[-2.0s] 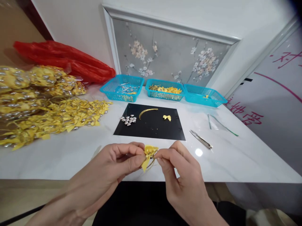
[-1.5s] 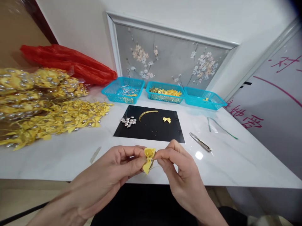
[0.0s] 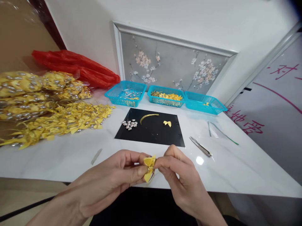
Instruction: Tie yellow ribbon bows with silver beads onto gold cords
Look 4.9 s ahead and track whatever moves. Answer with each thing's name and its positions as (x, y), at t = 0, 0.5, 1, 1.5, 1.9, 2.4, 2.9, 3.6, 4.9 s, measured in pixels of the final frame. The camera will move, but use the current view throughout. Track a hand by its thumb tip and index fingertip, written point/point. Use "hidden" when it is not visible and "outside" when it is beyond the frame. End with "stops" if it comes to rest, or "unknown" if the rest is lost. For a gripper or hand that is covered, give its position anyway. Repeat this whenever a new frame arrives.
yellow ribbon bow with silver bead on gold cord loop: (150, 168) (150, 168) (151, 168) (152, 168) (153, 166) (153, 166) (167, 161) (156, 167) (154, 164)
needle with yellow thread: hidden hidden hidden hidden (162, 189) (150, 193) (172, 185) (155, 192) (148, 182)
left hand: (155, 169)/(155, 173) (156, 169)/(157, 172) (156, 169)/(157, 170) (159, 169)/(159, 173) (152, 160)/(152, 175) (148, 169)/(154, 162) (139, 144)/(143, 137) (127, 151)/(136, 145) (147, 161)/(150, 171)
right hand: (162, 166)/(149, 169) (162, 166)/(148, 169) (163, 169)/(149, 169) (160, 170)/(153, 176) (161, 164)/(161, 163) (159, 160)/(158, 172) (175, 155)/(174, 167) (164, 159)/(163, 171) (156, 157)/(160, 170)

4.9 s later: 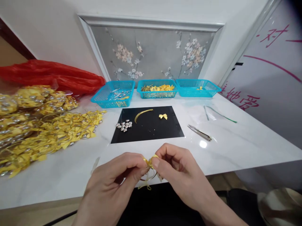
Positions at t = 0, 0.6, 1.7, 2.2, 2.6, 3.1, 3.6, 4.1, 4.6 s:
yellow ribbon bow with silver bead on gold cord loop: (151, 165) (145, 170) (140, 171) (133, 159) (139, 174) (149, 180) (151, 180) (147, 175) (147, 176)
needle with yellow thread: (147, 186) (140, 190) (147, 191) (148, 195) (149, 199) (150, 203) (151, 210) (147, 209) (150, 205)
left hand: (143, 164)/(147, 173) (141, 166)/(148, 174) (135, 158)/(143, 171) (124, 153)/(130, 160) (131, 163)/(138, 170) (140, 177)/(144, 177) (139, 175)/(145, 184) (135, 179)/(141, 183) (137, 178)/(145, 189)
right hand: (151, 158)/(158, 171) (155, 161)/(145, 166) (154, 168)/(141, 183) unknown

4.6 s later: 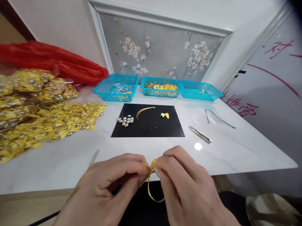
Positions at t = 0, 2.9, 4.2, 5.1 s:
yellow ribbon bow with silver bead on gold cord loop: (151, 170) (152, 153) (153, 160) (151, 155)
needle with yellow thread: (153, 198) hidden hidden (131, 194)
left hand: (140, 172)/(148, 183) (155, 161)/(153, 166) (155, 163)/(152, 174) (153, 162)/(154, 170)

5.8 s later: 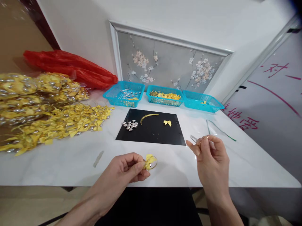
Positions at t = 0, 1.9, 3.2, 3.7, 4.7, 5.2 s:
yellow ribbon bow with silver bead on gold cord loop: (150, 162) (150, 166) (161, 166) (161, 168) (165, 168) (165, 168)
metal thread snips: (194, 139) (194, 139) (180, 171) (175, 171) (204, 142) (208, 148)
needle with yellow thread: (176, 153) hidden (207, 151) (207, 151) hidden hidden
left hand: (151, 159)/(146, 170) (149, 161)/(150, 166) (162, 169)/(156, 164) (161, 172)/(154, 169) (160, 166)/(162, 164) (162, 161)/(164, 164)

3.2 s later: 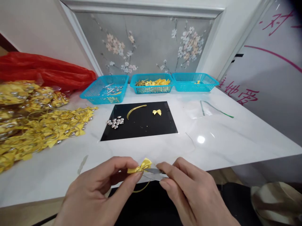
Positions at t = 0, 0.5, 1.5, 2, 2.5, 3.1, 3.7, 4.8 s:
yellow ribbon bow with silver bead on gold cord loop: (141, 168) (140, 171) (142, 170) (141, 171) (142, 172) (156, 155) (139, 164) (134, 179)
metal thread snips: (156, 173) (153, 173) (196, 128) (201, 133) stops
left hand: (140, 172)/(134, 167) (138, 176)/(133, 172) (137, 169)/(138, 167) (136, 164)/(142, 166) (134, 173)/(140, 167) (122, 163)/(124, 150) (136, 166)/(132, 158) (133, 164)/(136, 175)
right hand: (163, 179)/(156, 167) (160, 178)/(152, 169) (199, 130)/(196, 126) (156, 159)/(152, 160) (147, 163)/(151, 175) (159, 149)/(160, 155) (151, 164)/(147, 151) (137, 170)/(137, 159)

